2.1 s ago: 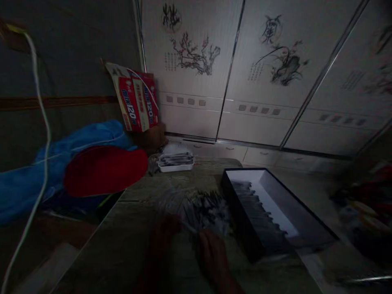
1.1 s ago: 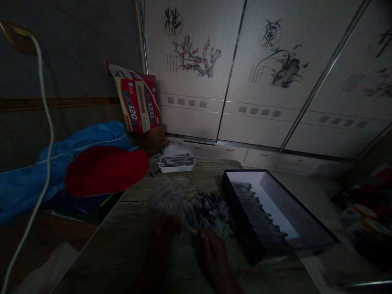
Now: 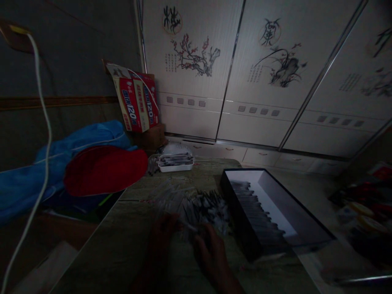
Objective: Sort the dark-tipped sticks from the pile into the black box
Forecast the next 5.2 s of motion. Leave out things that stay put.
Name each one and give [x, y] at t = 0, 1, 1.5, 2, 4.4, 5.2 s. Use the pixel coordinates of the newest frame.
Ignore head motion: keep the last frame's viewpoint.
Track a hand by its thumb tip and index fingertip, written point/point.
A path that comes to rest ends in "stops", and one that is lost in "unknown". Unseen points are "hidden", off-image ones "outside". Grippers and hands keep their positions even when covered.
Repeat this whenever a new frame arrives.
translucent dark-tipped stick: [189, 226] [190, 228] [198, 228] [214, 220] hidden hidden
left hand: [178, 215]/[179, 223] [178, 215]/[178, 224] [159, 217]/[154, 214] [147, 211]/[154, 217] [195, 248]/[200, 246] [194, 244]/[199, 243]
right hand: [198, 235]/[197, 229] [200, 236]/[197, 241] [206, 233]/[205, 239] [217, 222]/[214, 222] unknown

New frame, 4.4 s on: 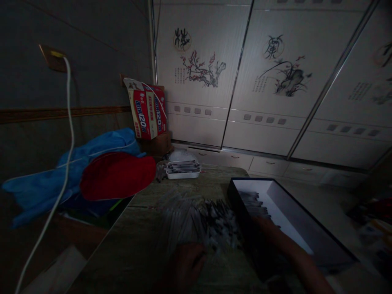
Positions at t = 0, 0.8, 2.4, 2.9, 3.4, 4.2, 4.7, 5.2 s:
translucent dark-tipped stick: hidden [277, 203] hidden hidden hidden [197, 237] stops

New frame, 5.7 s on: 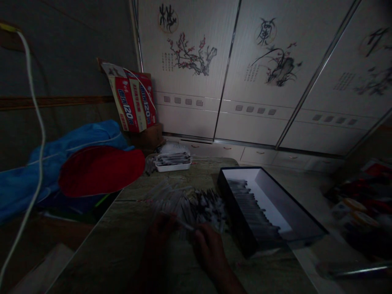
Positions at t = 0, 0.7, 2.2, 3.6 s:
left hand: [176, 216]/[176, 219] [175, 217]/[175, 218] [166, 211]/[168, 218] [180, 219]/[173, 202]
right hand: [197, 232]/[194, 238] [195, 234]/[193, 233] [200, 231]/[198, 238] [220, 218]/[218, 214]

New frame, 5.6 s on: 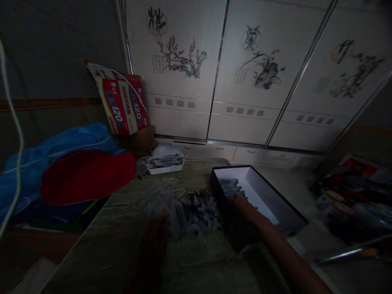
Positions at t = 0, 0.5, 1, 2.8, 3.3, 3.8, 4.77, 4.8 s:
translucent dark-tipped stick: hidden [241, 184] [190, 228] hidden hidden [178, 227] stops
left hand: [167, 223]/[168, 216] [167, 224]/[168, 217] [178, 234]/[182, 222] unknown
right hand: [233, 209]/[229, 208] [244, 186]/[241, 183] [196, 228]/[197, 229] [206, 249]/[201, 247] [218, 211]/[217, 200] [188, 228]/[183, 248] [189, 230]/[186, 244] [189, 230]/[186, 245]

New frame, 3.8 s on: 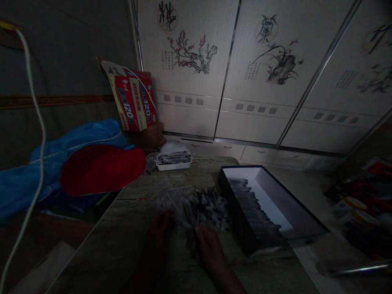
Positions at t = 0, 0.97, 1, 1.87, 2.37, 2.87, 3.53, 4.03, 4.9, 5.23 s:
translucent dark-tipped stick: [186, 225] [186, 225] [186, 225] [186, 226] [187, 225] [186, 225] [187, 226] [205, 222] hidden hidden
left hand: [173, 212]/[175, 213] [175, 213]/[176, 217] [175, 213]/[176, 217] [174, 213]/[175, 216] [174, 213]/[175, 216] [173, 214]/[174, 215] [173, 212]/[175, 217] [153, 209]/[158, 215] [177, 214]/[170, 205] [175, 216]/[172, 209]
right hand: [196, 226]/[191, 245] [197, 228]/[194, 242] [197, 228]/[193, 243] [197, 231]/[193, 238] [196, 233]/[193, 237] unknown

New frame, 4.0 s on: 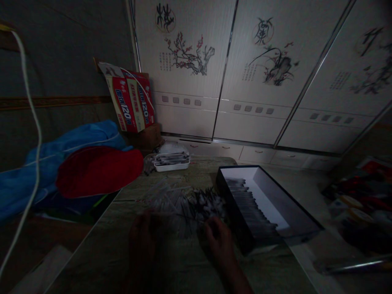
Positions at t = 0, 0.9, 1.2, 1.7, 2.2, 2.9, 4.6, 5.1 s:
translucent dark-tipped stick: hidden hidden hidden hidden hidden [259, 195] [191, 265] hidden
left hand: [151, 210]/[156, 216] [175, 215]/[169, 206] [173, 217]/[170, 210] [174, 219]/[172, 212] stops
right hand: [206, 225]/[205, 231] [222, 214]/[221, 211] [239, 209]/[235, 204] unknown

